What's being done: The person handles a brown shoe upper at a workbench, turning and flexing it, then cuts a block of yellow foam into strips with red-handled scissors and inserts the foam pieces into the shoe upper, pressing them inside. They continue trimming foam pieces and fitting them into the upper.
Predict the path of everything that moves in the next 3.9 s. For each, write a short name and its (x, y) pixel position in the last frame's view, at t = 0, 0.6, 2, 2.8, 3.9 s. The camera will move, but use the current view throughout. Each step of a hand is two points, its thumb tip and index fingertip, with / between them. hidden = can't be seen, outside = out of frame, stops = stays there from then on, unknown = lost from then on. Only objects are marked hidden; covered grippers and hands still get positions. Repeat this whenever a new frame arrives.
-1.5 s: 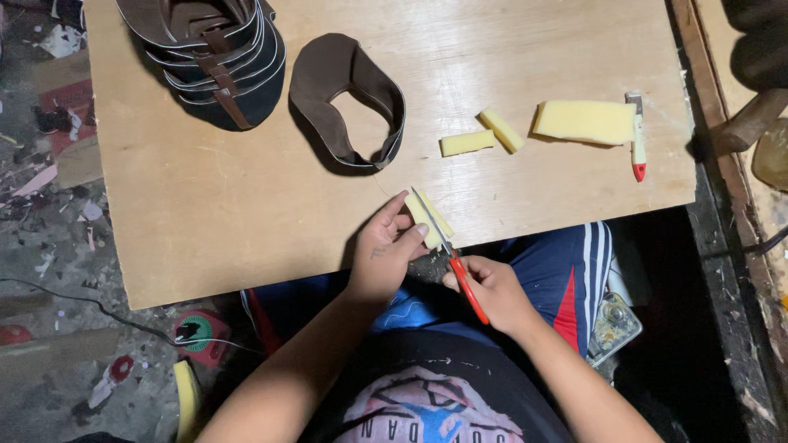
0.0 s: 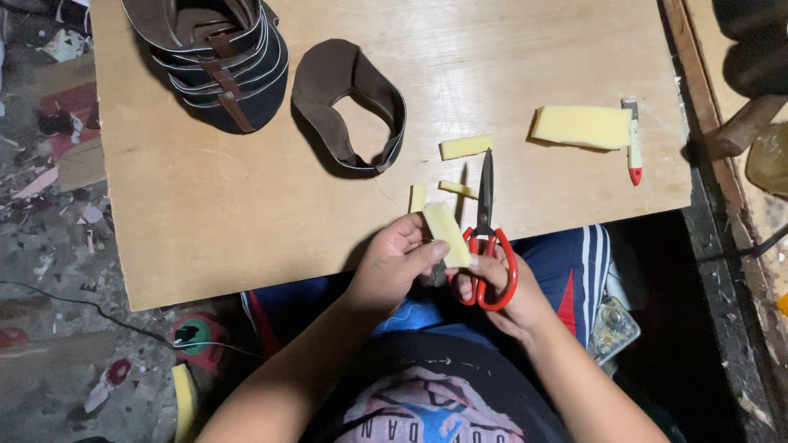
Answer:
red-handled scissors: (484, 231) (457, 273) (553, 212) stops
yellow foam strip: (446, 234) (419, 210) (408, 225) (388, 209) (379, 191)
left hand: (443, 246)/(453, 226) (418, 221)/(420, 206) (409, 231)/(417, 218) (386, 215)/(374, 190) (453, 163)/(445, 132)
right hand: (471, 257)/(457, 252) (446, 304)/(447, 276) (542, 235)/(568, 226) stops

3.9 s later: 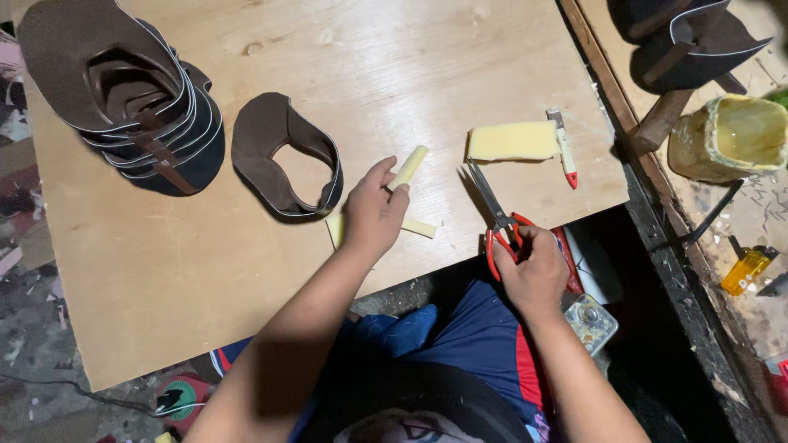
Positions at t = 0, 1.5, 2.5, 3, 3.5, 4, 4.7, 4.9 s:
red-handled scissors: (504, 223) (502, 218) (427, 288) (428, 287) (428, 287) (427, 276) (488, 202) (485, 192)
yellow foam strip: (335, 229) (350, 241) (387, 242) (389, 245) (389, 244) (399, 247) (391, 251) (389, 251)
thin yellow foam strip: hidden hidden hidden hidden hidden (408, 242) (406, 224) (406, 224)
left hand: (402, 191)/(391, 163) (358, 251)/(351, 239) (388, 255)/(391, 235) (393, 256)/(397, 238) (386, 255)/(368, 224) (402, 260)/(382, 224) (383, 266)/(384, 237) (384, 271)/(380, 245)
right hand: (496, 245)/(525, 233) (499, 239)/(527, 227) (428, 321)/(428, 297) (431, 320)/(432, 307) (431, 320)/(434, 314) (427, 303)/(428, 298) (495, 224)/(512, 206) (502, 213)/(506, 186)

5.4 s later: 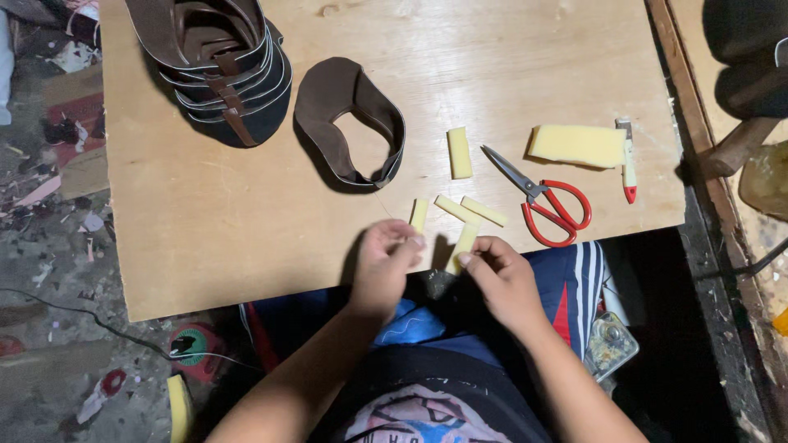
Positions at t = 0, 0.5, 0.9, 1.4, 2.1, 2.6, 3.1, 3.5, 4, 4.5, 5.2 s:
brown shoe upper: (346, 117) (350, 130) (330, 218) (345, 317) (341, 285) (344, 291) (358, 301) (361, 305) (361, 302) (314, 272) (335, 262)
yellow foam strip: (419, 217) (419, 217) (419, 217) (419, 217) (419, 217) (419, 217) (419, 217) (419, 217) (419, 217) (418, 223) (396, 237)
yellow foam strip: (463, 246) (470, 236) (497, 198) stops
left hand: (418, 239)/(406, 221) (356, 177)/(351, 168) (410, 270)/(377, 225) (413, 278)/(397, 246) (411, 254)/(407, 252) (408, 262)/(403, 253) (427, 270)/(413, 272) (439, 279)/(410, 270) (429, 259)/(426, 248) (385, 240)/(396, 247) (399, 225)/(400, 204)
right hand: (463, 261)/(463, 255) (475, 242)/(475, 230) (438, 244)/(437, 228) (447, 257)/(432, 262) (424, 265)/(418, 272) (438, 251)/(436, 245) (421, 256)/(415, 242) (425, 255)/(421, 237) (427, 266)/(421, 242) (418, 236)/(428, 216) (398, 248)/(406, 241)

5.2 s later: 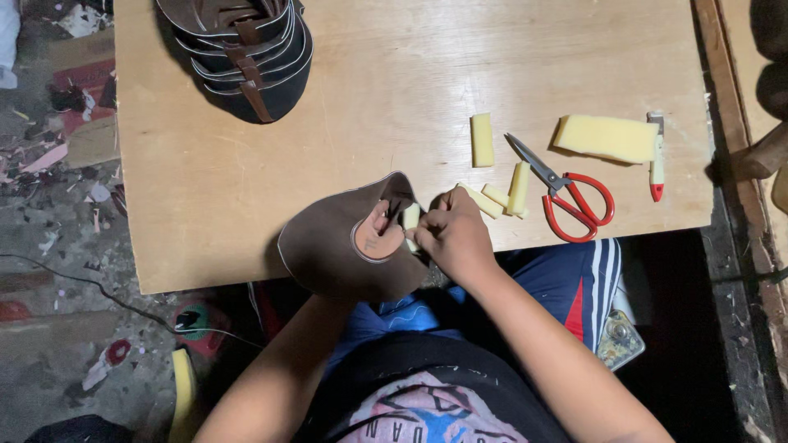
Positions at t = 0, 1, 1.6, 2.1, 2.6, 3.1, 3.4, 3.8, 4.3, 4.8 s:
brown shoe upper: (348, 246) (380, 267) (345, 254) (340, 253) (362, 254) (387, 268) (366, 282) (341, 274) (340, 268) (351, 267)
yellow foam strip: (411, 224) (427, 188) (431, 195) (436, 188) (408, 215) (408, 236) (405, 236) (400, 231) (403, 224) (407, 231)
left hand: (415, 212)/(417, 190) (428, 256)/(428, 243) (395, 212)/(403, 197) (390, 210)/(379, 173) (405, 219)/(400, 173) (406, 238)/(418, 200) (397, 253)/(398, 245) (401, 231)/(412, 220) (399, 226)/(405, 229) (417, 230)/(425, 230)
right hand: (412, 235)/(420, 228) (429, 234)/(426, 220) (441, 212)/(445, 192) (436, 206)/(445, 194) (413, 223)/(421, 217) (407, 212)/(417, 209) (410, 238)/(414, 230) (401, 237)/(408, 227) (407, 237)/(414, 229) (408, 235)/(412, 230)

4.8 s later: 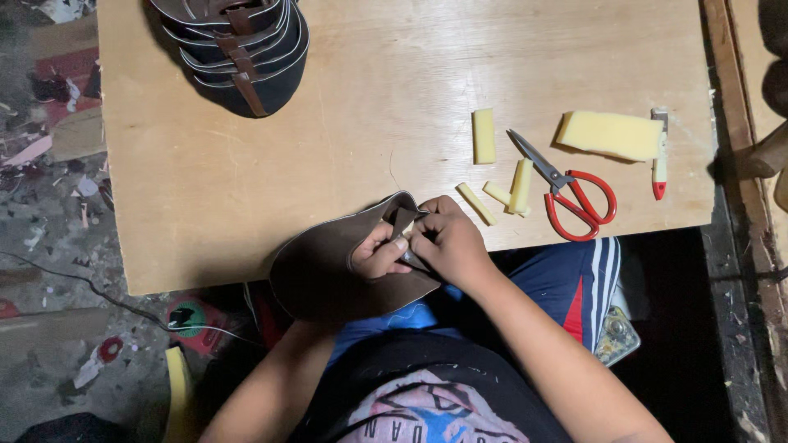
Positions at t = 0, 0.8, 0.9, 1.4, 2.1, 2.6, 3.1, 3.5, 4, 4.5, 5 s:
brown shoe upper: (348, 266) (459, 250) (478, 249) (455, 251) (416, 291) (385, 289) (360, 277) (393, 301) (387, 303) stops
left hand: (417, 228)/(424, 228) (418, 238)/(427, 234) (417, 236)/(429, 221) (418, 239)/(432, 231) (422, 240)/(438, 226) (420, 241)/(440, 223) (430, 240)/(442, 218) (402, 219)/(396, 205) (400, 219)/(393, 201) (394, 217)/(382, 203) (408, 224)/(391, 209)
right hand: (407, 233)/(412, 228) (424, 244)/(425, 205) (426, 234)/(422, 206) (421, 227)/(417, 213) (420, 240)/(414, 234) (419, 235)/(437, 241) (421, 234)/(428, 214) (425, 247)/(435, 231) (416, 259)/(429, 241) (411, 257)/(423, 245) (401, 261)/(394, 242)

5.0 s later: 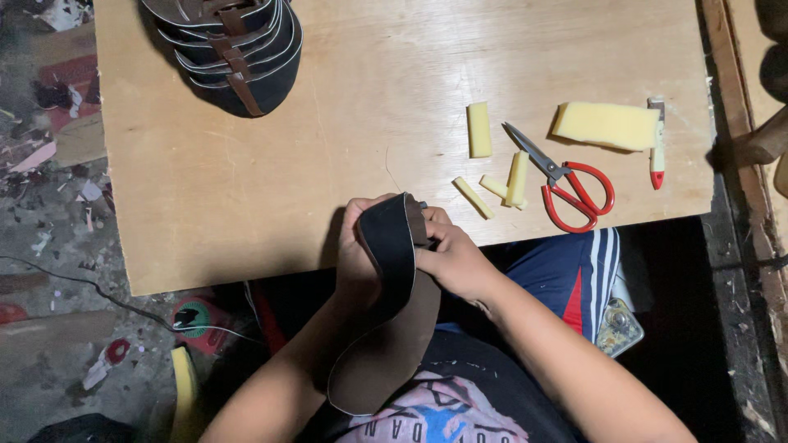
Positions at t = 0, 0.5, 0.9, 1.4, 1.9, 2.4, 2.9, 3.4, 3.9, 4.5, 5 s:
brown shoe upper: (388, 302) (387, 297) (385, 303) (389, 299) (406, 263) (391, 230) (397, 293) (384, 298) (408, 279) (414, 292) (385, 274)
left hand: (405, 220)/(388, 205) (395, 218)/(391, 206) (401, 222)/(399, 210) (412, 233)/(408, 214) (428, 240)/(429, 221) (429, 238)/(430, 224) (411, 224)/(407, 212) (412, 217)/(405, 208) (409, 220)/(401, 203) (416, 230)/(419, 215) (419, 251)/(426, 233)
right hand: (399, 257)/(392, 238) (407, 242)/(425, 241) (407, 241)/(417, 225) (415, 233)/(417, 231) (420, 232)/(424, 211) (422, 222)/(425, 218) (420, 235)/(435, 224) (420, 244)/(430, 235) (422, 246)/(428, 239) (425, 233)/(425, 226) (432, 227)/(429, 223)

